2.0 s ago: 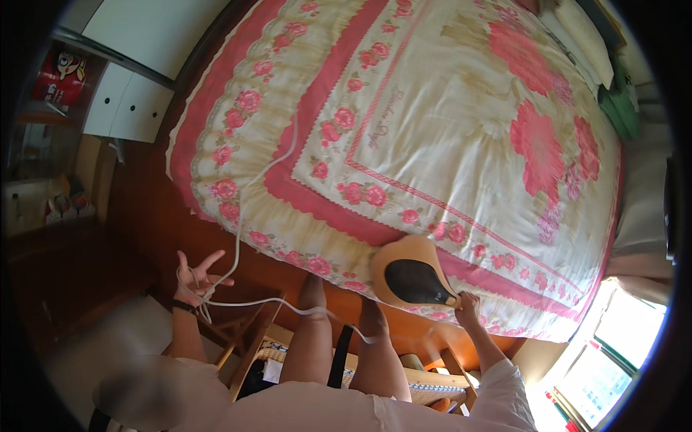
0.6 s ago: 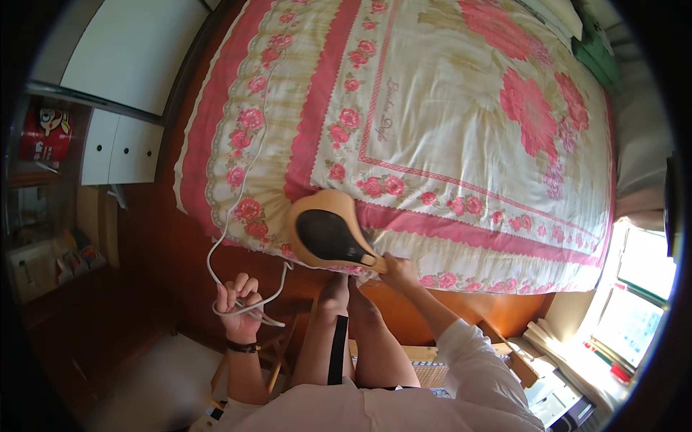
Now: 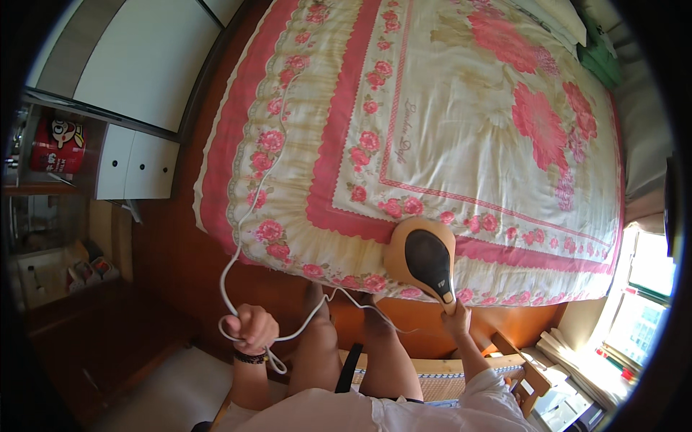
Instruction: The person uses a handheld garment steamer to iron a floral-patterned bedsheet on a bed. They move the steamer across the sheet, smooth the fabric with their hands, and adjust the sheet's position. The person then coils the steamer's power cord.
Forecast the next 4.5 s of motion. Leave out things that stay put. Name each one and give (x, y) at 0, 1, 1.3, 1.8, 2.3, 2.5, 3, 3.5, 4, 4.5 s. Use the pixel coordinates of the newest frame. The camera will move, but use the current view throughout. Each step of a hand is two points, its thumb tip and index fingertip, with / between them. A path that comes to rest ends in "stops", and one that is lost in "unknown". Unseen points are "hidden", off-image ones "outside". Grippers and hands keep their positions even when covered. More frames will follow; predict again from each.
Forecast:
tan and black handheld steamer: (424, 257) (231, 159) (289, 188) (383, 240) (352, 101) (339, 63) (290, 123) (275, 163) (233, 93) (221, 189)
light gray power cord: (251, 339) (173, 273) (173, 267) (186, 230) (166, 262) (149, 275) (134, 271) (106, 244) (108, 230) (115, 236)
left hand: (223, 316)/(241, 338) (164, 264)/(178, 291) (152, 247)/(168, 276) (162, 212)/(191, 224) (116, 252)/(138, 233) (102, 275)/(106, 235) (96, 276)/(96, 239) (83, 247)/(84, 217) (96, 218)/(100, 197) (101, 218)/(106, 198)
right hand: (444, 310)/(451, 304) (269, 193)/(274, 184) (330, 231)/(336, 223) (387, 299)/(395, 299) (364, 149)/(375, 146) (352, 98)/(362, 97) (304, 177)/(313, 171) (289, 220)/(298, 213) (240, 135)/(251, 130) (239, 241)/(246, 233)

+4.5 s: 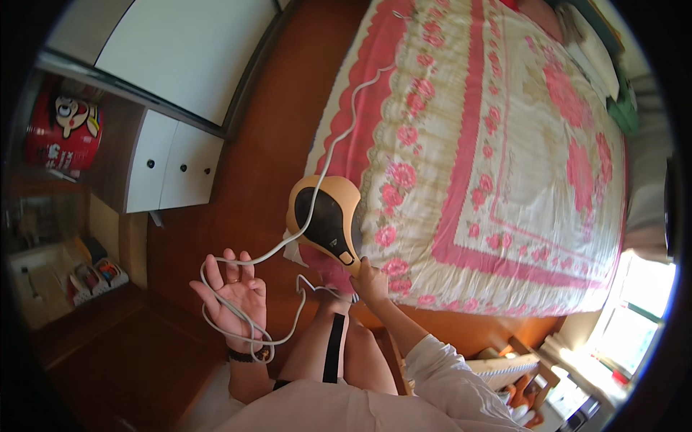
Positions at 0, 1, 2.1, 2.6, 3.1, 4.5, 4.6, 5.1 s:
tan and black handheld steamer: (325, 216) (409, 206) (415, 154) (476, 105) (505, 96) (414, 83) (401, 94) (465, 57)
light gray power cord: (240, 315) (174, 263) outside (387, 52) (384, 83) (365, 36) (359, 30) (373, 45)
left hand: (194, 285)/(206, 256) (151, 217)/(167, 214) outside (404, 43)/(404, 51) (388, 84)/(391, 78) (379, 39)/(370, 38) (379, 27)/(371, 28) (381, 46)/(381, 44)
right hand: (353, 276)/(362, 267) (380, 260)/(389, 261) (372, 183)/(378, 192) (431, 114)/(442, 125) (474, 105)/(483, 113) (376, 102)/(388, 111) (356, 111)/(366, 120) (428, 63)/(436, 70)

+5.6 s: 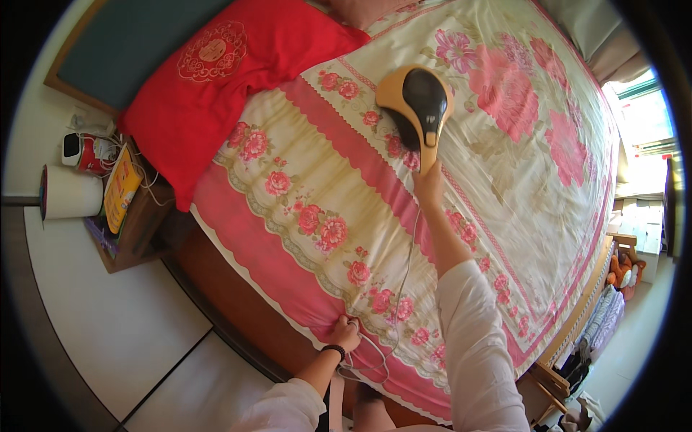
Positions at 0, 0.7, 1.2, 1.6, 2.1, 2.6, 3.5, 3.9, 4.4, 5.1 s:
tan and black handheld steamer: (418, 105) (400, 152) (402, 267) (407, 336) (405, 193) (407, 64) (342, 130) (313, 237) (390, 327) (340, 307)
light gray power cord: (362, 341) (360, 337) (344, 348) (319, 333) (333, 298) (343, 301) (337, 299) (353, 373) (350, 413) (342, 412)
left hand: (357, 335)/(355, 325) (354, 329)/(354, 321) (332, 332)/(335, 327) (310, 303)/(309, 290) (338, 283)/(338, 278) (345, 287)/(345, 281) (344, 281)/(337, 275) (378, 369)/(380, 372) (371, 431)/outside outside
right hand: (415, 171)/(428, 166) (399, 223)/(414, 215) (407, 336)/(418, 327) (405, 387)/(416, 381) (403, 268)/(416, 265) (406, 120)/(421, 120) (363, 204)/(379, 183) (355, 303)/(365, 277) (418, 376)/(426, 364) (385, 357)/(393, 346)

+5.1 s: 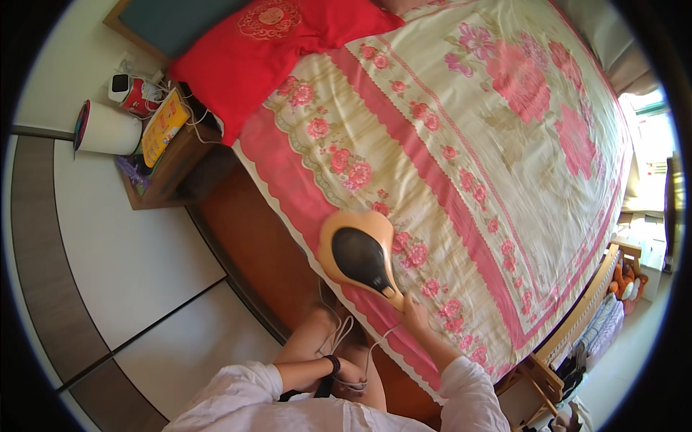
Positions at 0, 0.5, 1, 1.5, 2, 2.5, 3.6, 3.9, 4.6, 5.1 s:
tan and black handheld steamer: (359, 253) (267, 156) (357, 245) (416, 339) (436, 378) (469, 350) (461, 365) (377, 277) (351, 88) (332, 102)
light gray power cord: (346, 362) (349, 348) (343, 374) (356, 396) (371, 395) (369, 386) (245, 335) (180, 310) (141, 168) (169, 111)
left hand: (366, 394)/(353, 393) (364, 371)/(362, 376) (358, 396)/(352, 397) (366, 409)/(357, 407) (379, 404)/(367, 397) (374, 403)/(363, 395) (259, 352)/(258, 347) (176, 300)/(180, 301) (141, 168)/(155, 160) (140, 109)/(153, 103)
right hand: (395, 309)/(404, 299) (305, 215)/(313, 210) (383, 303)/(392, 297) (420, 375)/(428, 372) (432, 408)/(436, 404) (418, 377)/(421, 378) (460, 335)/(450, 341) (393, 278)/(396, 286) (363, 145)/(373, 137) (203, 97)/(208, 96)

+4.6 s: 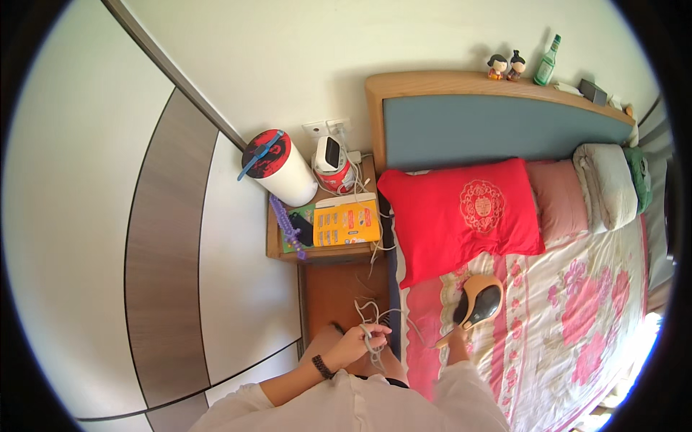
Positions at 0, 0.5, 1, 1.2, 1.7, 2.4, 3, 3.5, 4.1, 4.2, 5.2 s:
tan and black handheld steamer: (478, 302) (463, 304) stops
light gray power cord: (373, 332) (383, 273) (398, 251) (399, 265) (400, 270) (407, 256) (422, 328) (461, 382) (451, 425) (457, 418) (464, 430)
left hand: (384, 340)/(389, 333) (359, 251)/(368, 251) (322, 148)/(316, 148) (322, 147)/(319, 148) (322, 146)/(319, 146) (361, 166)/(354, 171) (422, 313)/(445, 296) (463, 378)/(473, 375) (425, 347)/(424, 349) (439, 337)/(438, 342) (425, 390)/(434, 394)
right hand: (456, 329)/(464, 325) (413, 281)/(413, 279) (426, 253)/(431, 251) (411, 265)/(411, 263) (398, 277)/(397, 276) (397, 275)/(387, 277) (427, 355)/(418, 353) (470, 390)/(464, 382) (472, 423)/(469, 427) (461, 413)/(454, 421) (474, 422)/(459, 413)

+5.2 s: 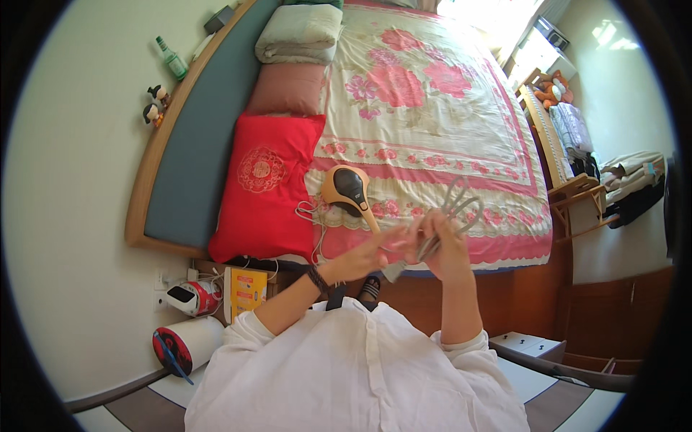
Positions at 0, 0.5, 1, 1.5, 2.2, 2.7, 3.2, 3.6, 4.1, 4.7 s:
light gray power cord: (448, 221) (425, 219) (403, 221) (463, 204) (388, 225) (418, 216) (386, 236) (409, 220) (434, 226) (399, 232)
left hand: (394, 253)/(405, 244) (363, 197)/(371, 197) (390, 204)/(390, 199) (354, 271)/(355, 271) (368, 194)/(375, 198) (369, 272)/(373, 261) (363, 212)/(366, 234) (369, 212)/(364, 196) (335, 223)/(342, 222) (386, 222)/(386, 221)
right hand: (435, 214)/(419, 228) (423, 210)/(413, 218) (380, 225)/(379, 227) (450, 205)/(444, 226) (369, 238)/(377, 236) (406, 213)/(404, 231) (379, 238)/(378, 242) (399, 222)/(395, 229) (426, 222)/(421, 233) (382, 248)/(383, 232)

